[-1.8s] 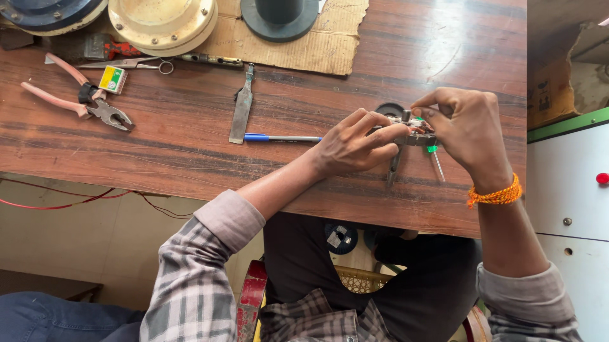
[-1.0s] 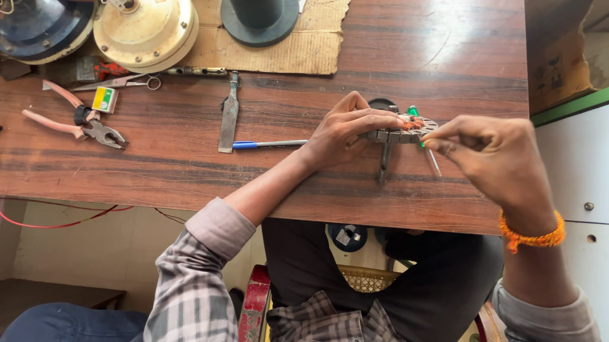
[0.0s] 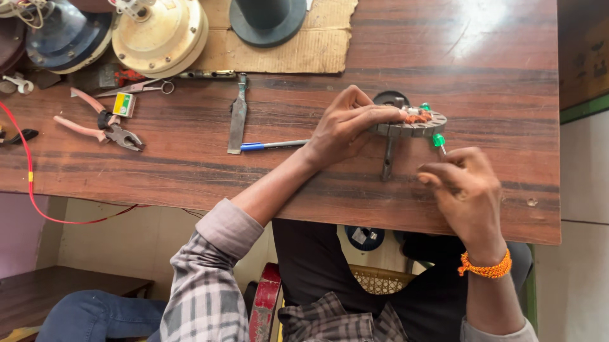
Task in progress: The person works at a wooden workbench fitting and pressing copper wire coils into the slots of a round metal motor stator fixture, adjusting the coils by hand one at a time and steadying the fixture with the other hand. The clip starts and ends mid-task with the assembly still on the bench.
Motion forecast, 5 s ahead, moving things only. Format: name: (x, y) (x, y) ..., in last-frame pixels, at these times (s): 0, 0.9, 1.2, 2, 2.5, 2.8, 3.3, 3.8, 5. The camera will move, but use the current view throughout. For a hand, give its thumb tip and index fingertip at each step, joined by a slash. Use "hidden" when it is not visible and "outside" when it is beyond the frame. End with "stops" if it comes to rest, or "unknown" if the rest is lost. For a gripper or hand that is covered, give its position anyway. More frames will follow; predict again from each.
round metal motor stator with copper coils and shaft: (407, 123) (413, 129) (407, 133) (399, 115) (395, 110) (403, 113) (409, 118) (420, 114) (422, 121)
left hand: (382, 129)/(399, 113) (401, 152)/(411, 120) (392, 151)/(403, 124) (379, 141)/(392, 136) (387, 142)/(384, 145) (394, 134)/(381, 138) (410, 136)/(395, 137) (415, 139)/(417, 137) (410, 142)/(430, 129)
right hand: (421, 176)/(425, 166) (412, 150)/(417, 148) (412, 171)/(409, 149) (416, 171)/(417, 154) (398, 175)/(397, 169) (418, 161)/(420, 154) (414, 104)/(417, 99) (435, 75)/(437, 71) (419, 151)/(417, 142)

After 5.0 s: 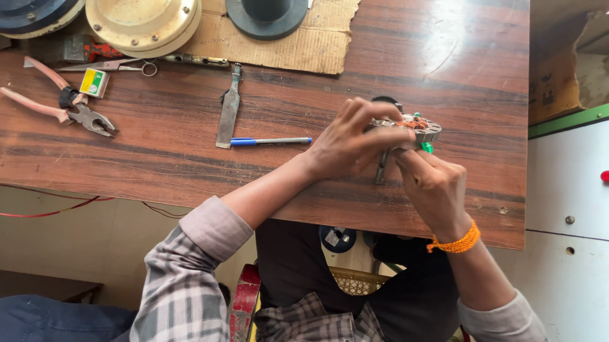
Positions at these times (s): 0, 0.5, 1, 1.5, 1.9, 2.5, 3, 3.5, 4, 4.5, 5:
left hand: (390, 148)/(411, 137) (380, 143)/(381, 138) (386, 135)/(379, 132) (393, 144)/(394, 143) (388, 141)/(404, 102) (376, 144)/(394, 128) (377, 147)/(392, 148) (385, 141)/(399, 145) (387, 145)/(385, 144) (393, 144)/(387, 136) (394, 141)/(390, 137)
right hand: (398, 157)/(397, 149) (398, 163)/(394, 153) (412, 118)/(417, 111) (427, 96)/(425, 88) (442, 115)/(444, 108) (399, 163)/(398, 154) (397, 171)/(398, 164) (397, 170)/(392, 163) (422, 167)/(426, 153) (414, 116)/(416, 111) (411, 102)/(411, 99)

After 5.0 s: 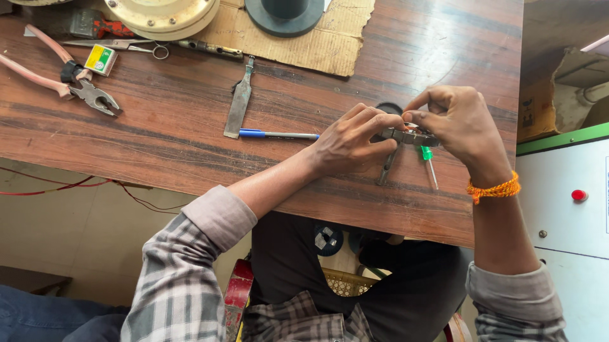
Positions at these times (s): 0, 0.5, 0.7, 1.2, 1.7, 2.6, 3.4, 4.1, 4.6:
left hand: (389, 150)/(386, 146) (387, 154)/(417, 135) (389, 161)/(410, 119) (389, 165)/(401, 113) (379, 151)/(396, 135) (378, 155)/(387, 156) (388, 160)/(402, 144) (391, 149)/(414, 148) (389, 162)/(400, 112)
right hand: (408, 114)/(408, 111) (411, 115)/(406, 108) (409, 115)/(407, 110) (414, 105)/(417, 103) (426, 159)/(426, 152) (392, 178)/(390, 171) (412, 127)/(412, 123) (408, 112)/(410, 108) (409, 111)/(412, 109)

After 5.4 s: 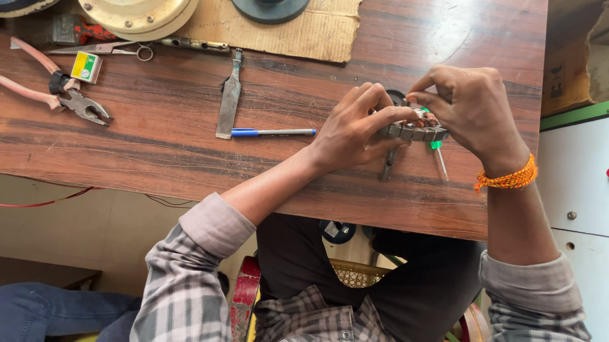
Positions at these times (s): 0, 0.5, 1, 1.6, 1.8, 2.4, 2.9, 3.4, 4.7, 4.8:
round metal motor stator with copper coils and shaft: (410, 127) (415, 124) (409, 122) (418, 118) (416, 113) (412, 110) (411, 112) (414, 116) (404, 123) (404, 123)
left hand: (401, 144)/(415, 113) (407, 140)/(423, 112) (393, 136)/(417, 113) (401, 140)/(420, 145) (398, 131)/(403, 131) (395, 132)/(383, 134) (397, 126)/(388, 124) (401, 126)/(394, 129) (391, 138)/(406, 118) (393, 137)/(406, 119)
right hand: (411, 93)/(416, 88) (449, 103)/(452, 99) (434, 142)/(438, 138) (406, 155)/(406, 149) (408, 162)/(406, 158) (408, 171)/(408, 162) (423, 91)/(425, 89) (420, 83)/(420, 80) (412, 148)/(410, 140) (404, 149)/(401, 142)

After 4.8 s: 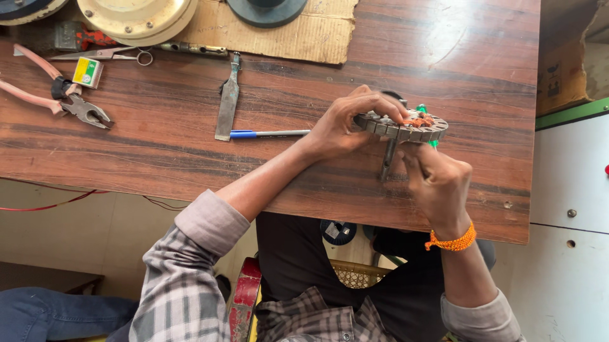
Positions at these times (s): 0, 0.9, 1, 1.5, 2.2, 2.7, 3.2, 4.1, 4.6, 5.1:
round metal motor stator with copper coils and shaft: (402, 124) (401, 110) (402, 111) (401, 103) (399, 100) (405, 108) (405, 108) (403, 118) (412, 114) (410, 105)
left hand: (391, 139)/(403, 121) (380, 115)/(390, 97) (384, 114)/(394, 99) (384, 130)/(397, 129) (385, 122)/(377, 119) (390, 123)/(385, 121) (391, 129)/(405, 122) (381, 130)/(412, 107) (399, 134)/(423, 127) (393, 126)/(385, 124)
right hand: (402, 150)/(399, 143) (381, 166)/(377, 160) (380, 168)/(376, 162) (385, 169)/(381, 158) (412, 113)/(411, 110) (422, 82)/(415, 78) (422, 78)/(422, 74) (425, 138)/(425, 133) (397, 152)/(394, 148) (419, 154)/(414, 144)

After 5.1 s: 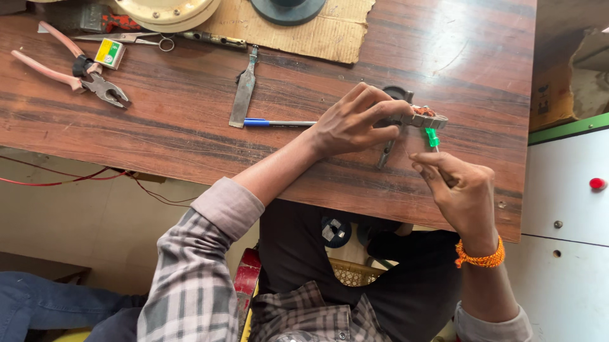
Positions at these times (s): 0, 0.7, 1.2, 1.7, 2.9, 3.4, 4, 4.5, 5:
round metal motor stator with copper coils and shaft: (411, 116) (416, 122) (416, 120) (409, 127) (409, 117) (415, 123) (414, 121) (402, 123) (404, 127)
left hand: (394, 135)/(387, 133) (406, 136)/(399, 130) (403, 143)/(421, 127) (398, 141)/(416, 122) (392, 129)/(384, 129) (401, 135)/(395, 135) (394, 133)/(394, 139) (384, 133)/(376, 137) (383, 136)/(403, 111)
right hand: (418, 163)/(414, 153) (428, 101)/(427, 95) (443, 91)/(444, 85) (432, 146)/(434, 142) (419, 130)/(421, 127) (423, 98)/(421, 91) (420, 89)/(422, 86) (423, 88)/(425, 86) (481, 109)/(479, 105)

